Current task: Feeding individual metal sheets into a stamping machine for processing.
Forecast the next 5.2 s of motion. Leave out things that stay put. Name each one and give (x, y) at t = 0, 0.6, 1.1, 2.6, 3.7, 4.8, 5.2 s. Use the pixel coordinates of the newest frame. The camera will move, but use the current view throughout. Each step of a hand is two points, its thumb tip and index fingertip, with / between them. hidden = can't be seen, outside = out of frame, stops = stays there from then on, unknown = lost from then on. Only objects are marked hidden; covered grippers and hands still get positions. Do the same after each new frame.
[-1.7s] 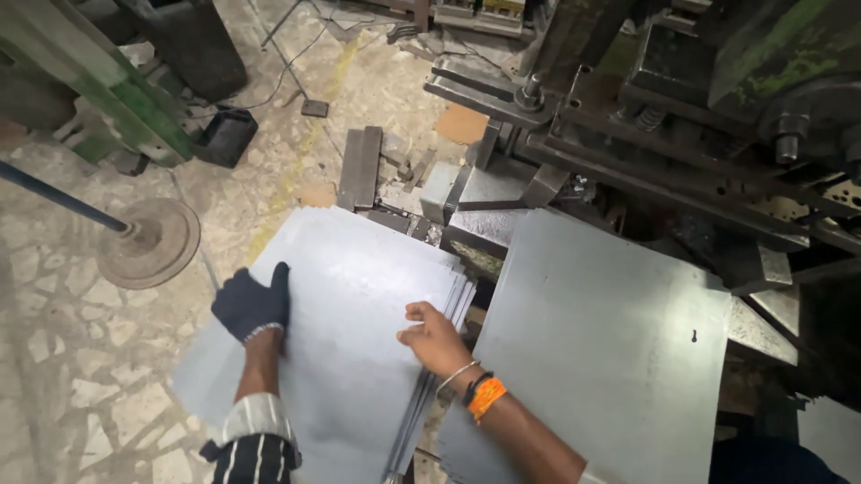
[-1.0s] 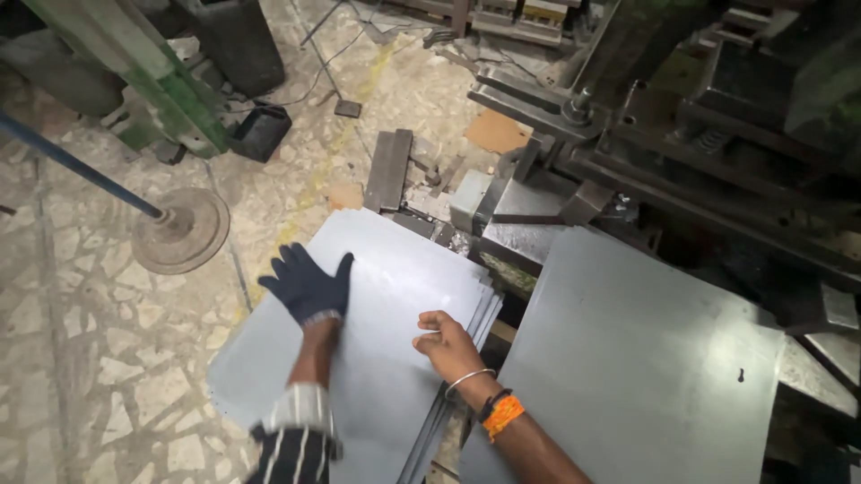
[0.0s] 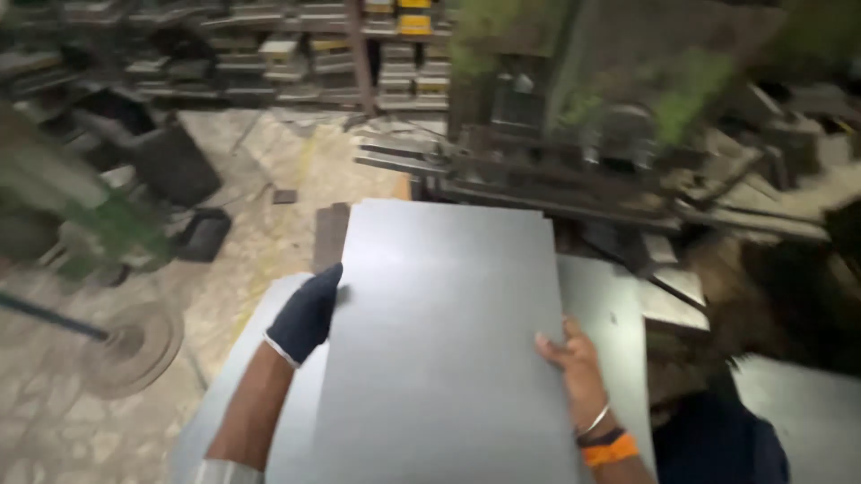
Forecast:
grey metal sheet: (447, 336) (545, 276) (548, 254) (543, 282) (513, 413) stops
grey metal sheet: (262, 390) (262, 390) (262, 390) (262, 390) (262, 390) (283, 361) (272, 368)
left hand: (330, 278)/(344, 272) (475, 261)/(459, 247) (485, 228)/(469, 223) (496, 263)/(470, 237) (322, 322)/(293, 299) (274, 326)/(225, 334) (217, 303)/(204, 329)
right hand: (537, 342)/(548, 313) (636, 275)/(643, 253) (630, 244)/(639, 242) (630, 286)/(643, 259) (363, 334)/(369, 323) (363, 352)/(361, 344) (369, 368)/(385, 347)

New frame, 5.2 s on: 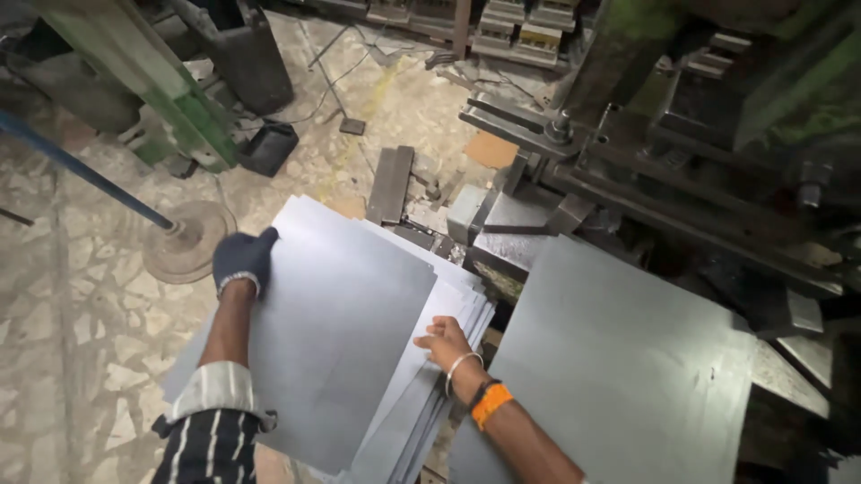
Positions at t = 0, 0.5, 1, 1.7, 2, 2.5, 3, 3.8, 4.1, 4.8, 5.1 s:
grey metal sheet: (330, 329) (460, 323) (677, 332) (695, 279) (692, 277) (682, 281) (699, 313) (622, 399) stops
grey metal sheet: (404, 390) (404, 390) (404, 390) (404, 390) (404, 390) (404, 390) (404, 390) (404, 390) (404, 390) (344, 318) (392, 327)
left hand: (277, 231)/(259, 253) (357, 218)/(368, 224) (580, 290)/(554, 258) (600, 215)/(578, 208) (605, 210)/(579, 202) (609, 214)/(576, 205) (607, 253)/(583, 226) (465, 275)/(464, 257) (411, 262)/(387, 235) (307, 224)/(281, 242) (318, 228)/(309, 249)
right hand: (417, 341)/(436, 322) (551, 337)/(576, 308) (769, 361)/(788, 341) (781, 292)/(787, 279) (772, 283)/(776, 280) (757, 280)/(759, 285) (767, 319)/(793, 296) (622, 351)/(626, 325) (456, 328)/(455, 304) (434, 336)/(455, 326) (473, 332)/(483, 311)

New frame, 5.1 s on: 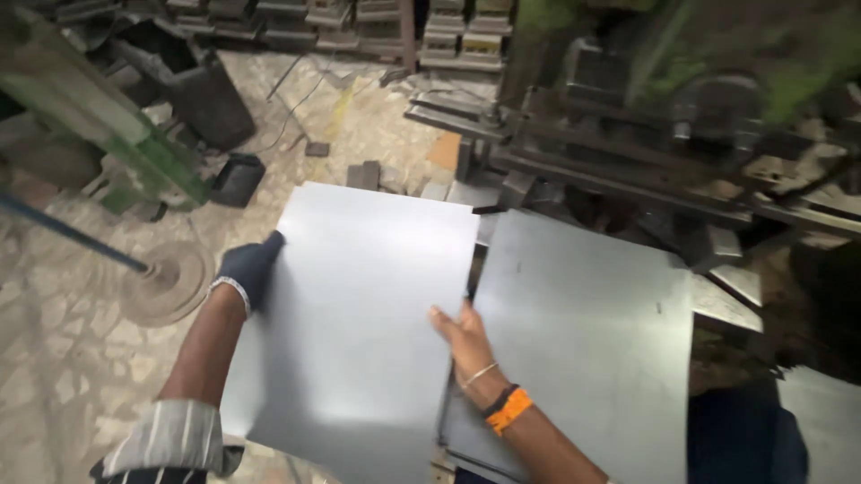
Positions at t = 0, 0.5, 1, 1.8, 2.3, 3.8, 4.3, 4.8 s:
grey metal sheet: (361, 323) (595, 310) (612, 244) (621, 237) (617, 234) (569, 338) stops
grey metal sheet: (348, 297) (348, 297) (348, 297) (348, 297) (348, 297) (348, 297) (340, 345) (329, 327)
left hand: (276, 237)/(272, 261) (494, 290)/(485, 276) (536, 199)/(515, 195) (550, 191)/(525, 186) (544, 183)/(519, 180) (413, 258)/(411, 249) (313, 282)/(270, 274) (274, 268)/(257, 289)
right hand: (433, 311)/(441, 291) (700, 302)/(704, 286) (697, 242)/(708, 231) (694, 229)/(705, 229) (688, 228)/(698, 229) (568, 309)/(570, 307) (409, 311)/(406, 299) (432, 308)/(427, 300)

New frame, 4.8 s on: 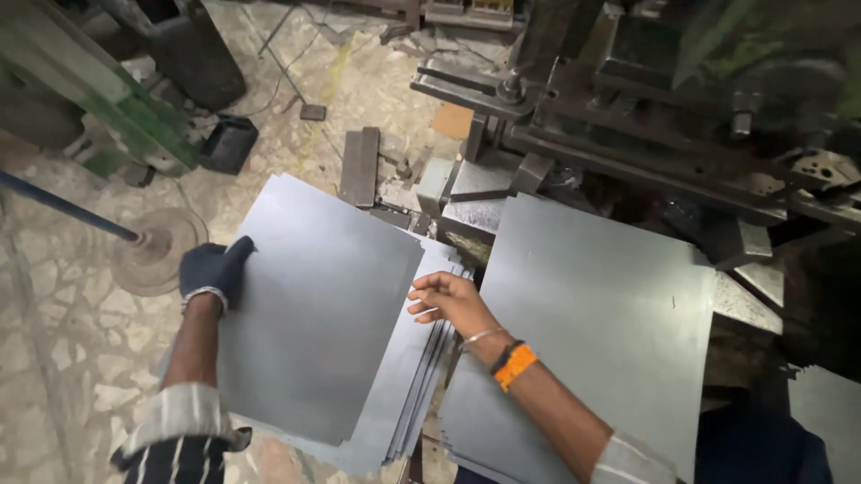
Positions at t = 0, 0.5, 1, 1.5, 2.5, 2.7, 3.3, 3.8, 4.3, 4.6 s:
grey metal sheet: (312, 307) (476, 300) (610, 249) (633, 224) (647, 226) (638, 227) (626, 282) (553, 335) stops
grey metal sheet: (383, 390) (383, 390) (383, 390) (383, 390) (383, 390) (383, 390) (383, 390) (383, 390) (320, 330) (318, 331)
left hand: (251, 244)/(234, 265) (366, 250)/(367, 234) (521, 228)/(494, 202) (542, 182)/(518, 168) (556, 181)/(531, 168) (558, 182)/(528, 165) (533, 262)/(505, 238) (409, 280)/(408, 253) (318, 263)/(277, 242) (256, 260)/(231, 282)
right hand: (421, 294)/(416, 285) (577, 326)/(581, 300) (696, 268)/(696, 252) (714, 222)/(716, 213) (713, 219)/(715, 213) (709, 220)/(712, 214) (696, 299)/(716, 267) (647, 347)/(661, 325) (398, 303)/(392, 281) (395, 306)/(390, 293)

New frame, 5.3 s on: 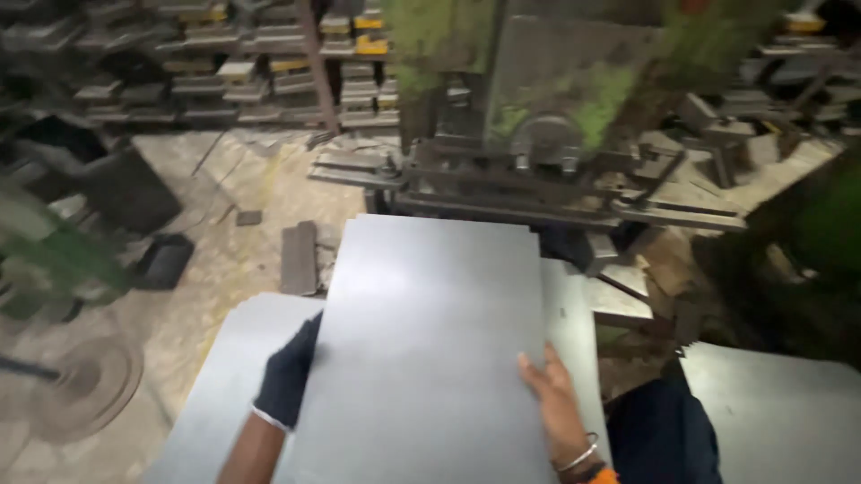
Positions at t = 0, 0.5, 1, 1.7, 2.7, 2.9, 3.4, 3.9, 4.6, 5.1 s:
grey metal sheet: (430, 350) (521, 297) (511, 262) (508, 267) (494, 363) (484, 369) (502, 397) stops
grey metal sheet: (235, 390) (235, 390) (235, 390) (235, 390) (235, 390) (235, 390) (235, 390) (274, 408) (450, 332) (520, 278)
left hand: (306, 338)/(320, 317) (451, 289)/(438, 278) (446, 227)/(431, 227) (448, 228)/(433, 230) (418, 345)/(416, 331) (406, 353)/(400, 331) (305, 323)/(273, 307) (227, 344)/(201, 368) (343, 321)/(350, 289) (451, 258)/(434, 252)
right hand: (522, 365)/(541, 343) (602, 301)/(606, 278) (583, 245)/(587, 232) (579, 252)/(583, 238) (579, 375)/(588, 339) (561, 377)/(579, 345) (373, 343)/(365, 326) (358, 353)/(352, 338) (542, 354)/(550, 375) (598, 274)/(599, 262)

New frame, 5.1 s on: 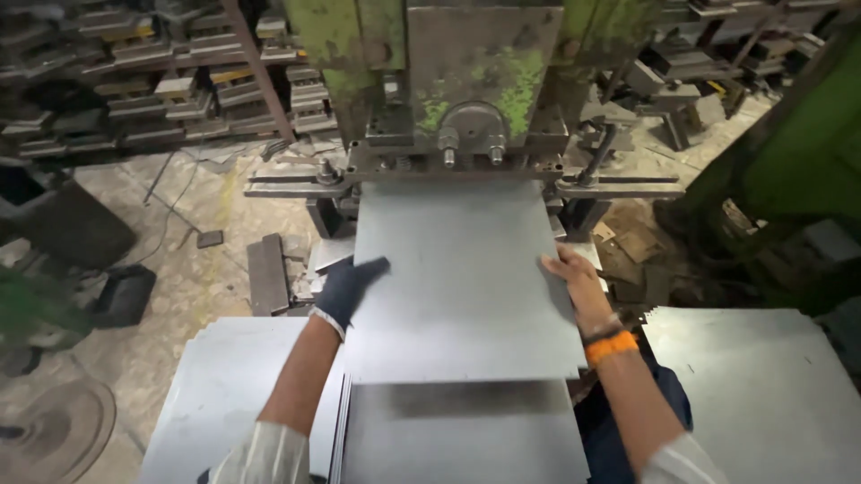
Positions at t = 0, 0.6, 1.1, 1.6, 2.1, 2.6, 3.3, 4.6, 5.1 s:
grey metal sheet: (460, 276) (468, 256) (467, 254) (460, 263) (458, 336) (423, 365) stops
grey metal sheet: (242, 401) (242, 401) (242, 401) (242, 401) (242, 401) (242, 401) (249, 458) (465, 281) (473, 263)
left hand: (392, 262)/(378, 258) (399, 234)/(386, 236) (400, 231)/(384, 237) (402, 234)/(385, 239) (395, 323)/(379, 315) (304, 335)/(304, 332) (173, 393)/(144, 429) (390, 286)/(373, 264) (394, 245)/(378, 237)
right hand: (545, 258)/(547, 245) (542, 232)/(543, 221) (540, 231)/(539, 222) (532, 235)/(535, 222) (553, 302)/(557, 284) (489, 300)/(497, 305) (288, 398)/(289, 387) (545, 254)/(554, 242) (547, 229)/(550, 223)

